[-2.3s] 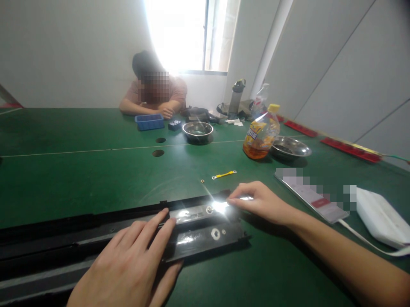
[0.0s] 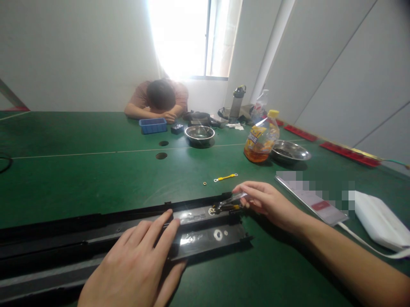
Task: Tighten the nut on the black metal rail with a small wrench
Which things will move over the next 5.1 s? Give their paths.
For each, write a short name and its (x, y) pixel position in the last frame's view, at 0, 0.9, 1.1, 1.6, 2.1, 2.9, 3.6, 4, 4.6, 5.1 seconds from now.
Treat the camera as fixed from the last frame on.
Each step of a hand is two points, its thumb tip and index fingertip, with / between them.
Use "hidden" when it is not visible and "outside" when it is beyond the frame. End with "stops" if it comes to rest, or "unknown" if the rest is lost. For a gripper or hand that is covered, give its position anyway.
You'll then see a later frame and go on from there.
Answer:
right hand: (238, 186)/(232, 193) (238, 183)/(250, 209) (238, 183)/(252, 211) (238, 183)/(252, 207) (239, 183)/(254, 205) (239, 182)/(254, 205) (240, 182)/(256, 206) stops

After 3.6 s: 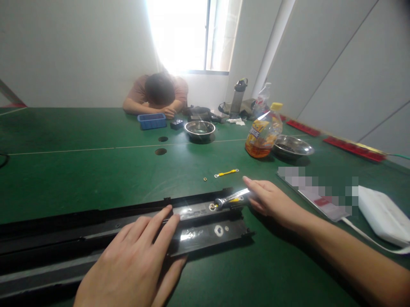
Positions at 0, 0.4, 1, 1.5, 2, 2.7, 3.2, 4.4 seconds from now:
right hand: (241, 177)/(258, 202) (240, 177)/(257, 202) (239, 179)/(257, 204) (240, 179)/(257, 203) (240, 179)/(257, 204) (235, 204)/(228, 204) (236, 201)/(232, 204) (235, 200)/(231, 202)

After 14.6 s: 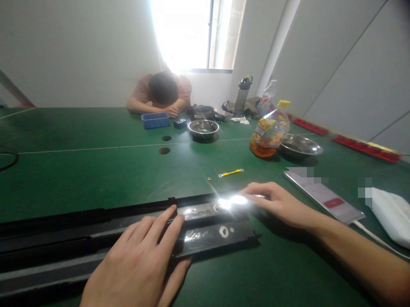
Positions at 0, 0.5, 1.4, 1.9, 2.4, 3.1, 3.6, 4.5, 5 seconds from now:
left hand: (183, 256)/(185, 218) (183, 256)/(184, 218) (183, 255)/(185, 216) (182, 255)/(184, 216) (182, 255)/(184, 217) (181, 254)/(184, 216) (181, 256)/(185, 217) (165, 251)/(159, 206) (145, 229)/(150, 194)

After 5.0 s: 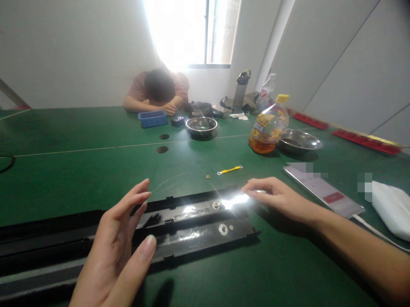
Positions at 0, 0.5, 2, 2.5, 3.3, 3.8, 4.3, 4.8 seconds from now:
left hand: (142, 230)/(145, 195) (142, 238)/(142, 201) (182, 255)/(182, 215) stops
right hand: (246, 193)/(238, 198) (245, 192)/(238, 197) (246, 191)/(240, 199) (246, 189)/(239, 195) (242, 199)/(234, 197) (235, 202)/(230, 201) (238, 203)/(232, 202) (239, 203)/(233, 202)

